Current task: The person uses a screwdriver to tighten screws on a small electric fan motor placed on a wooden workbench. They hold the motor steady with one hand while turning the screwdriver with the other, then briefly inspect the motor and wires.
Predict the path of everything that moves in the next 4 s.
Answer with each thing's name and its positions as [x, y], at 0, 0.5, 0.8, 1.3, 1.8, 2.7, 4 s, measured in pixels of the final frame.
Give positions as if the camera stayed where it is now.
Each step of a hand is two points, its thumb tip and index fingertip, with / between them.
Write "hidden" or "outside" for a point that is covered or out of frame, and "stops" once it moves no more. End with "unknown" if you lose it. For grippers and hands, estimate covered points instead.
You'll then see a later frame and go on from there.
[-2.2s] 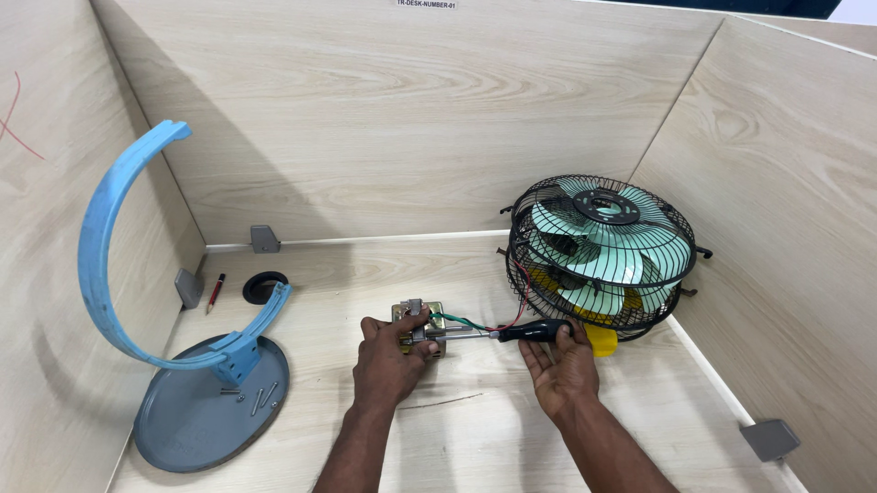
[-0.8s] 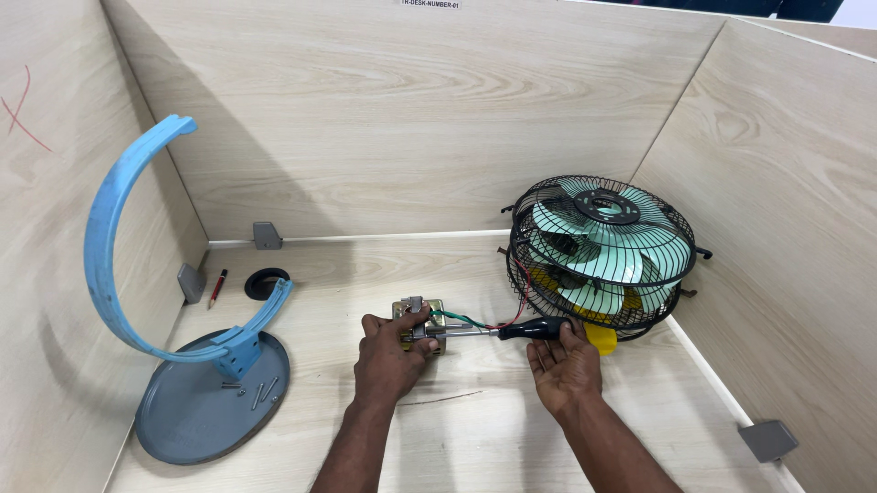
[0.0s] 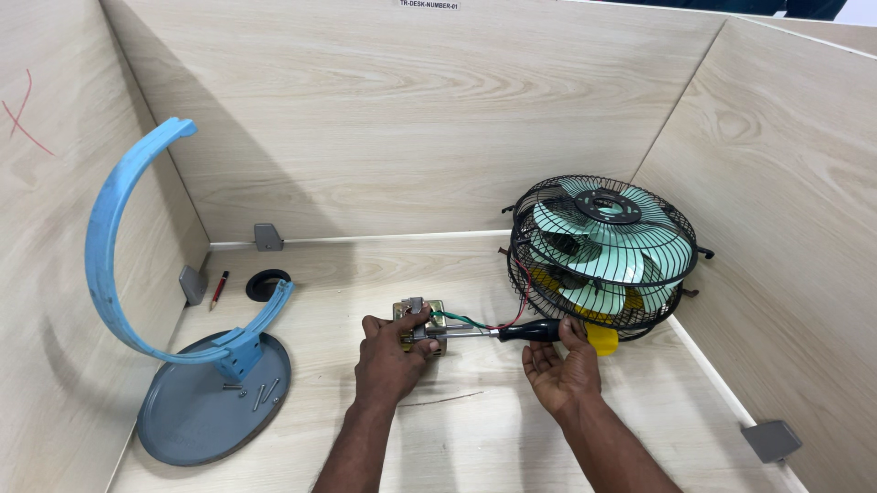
left hand: [440, 346]/[428, 315] [437, 345]/[424, 314] [440, 350]/[425, 314] [425, 351]/[409, 321] [411, 338]/[415, 323] stops
right hand: [562, 319]/[565, 318] [555, 329]/[564, 318] [559, 320]/[564, 319] [545, 321]/[541, 324] [548, 326]/[551, 324] [555, 323]/[553, 326] [553, 318]/[557, 317]

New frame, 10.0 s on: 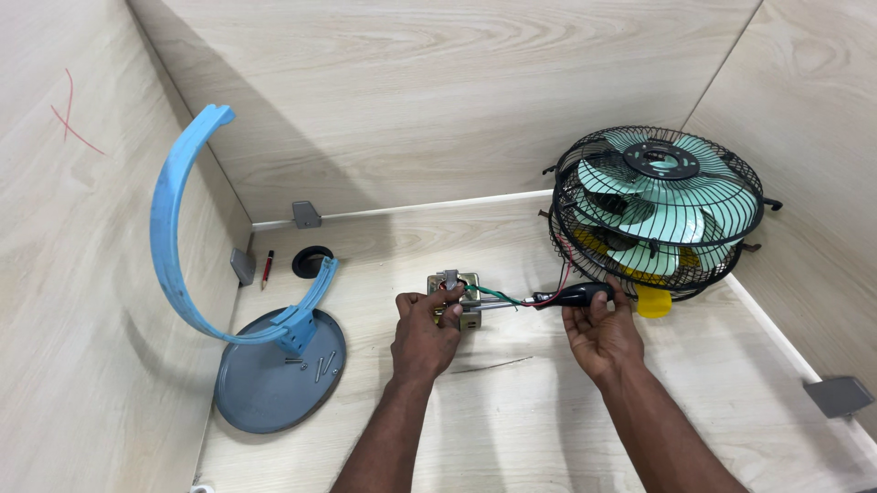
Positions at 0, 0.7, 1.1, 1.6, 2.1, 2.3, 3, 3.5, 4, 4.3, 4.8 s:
left hand: [459, 308]/[460, 293] [460, 308]/[461, 296] [474, 321]/[465, 292] [474, 324]/[465, 290] [466, 327]/[450, 291] [469, 321]/[450, 295] [451, 305]/[455, 295] [452, 305]/[453, 294] [455, 311]/[455, 297] stops

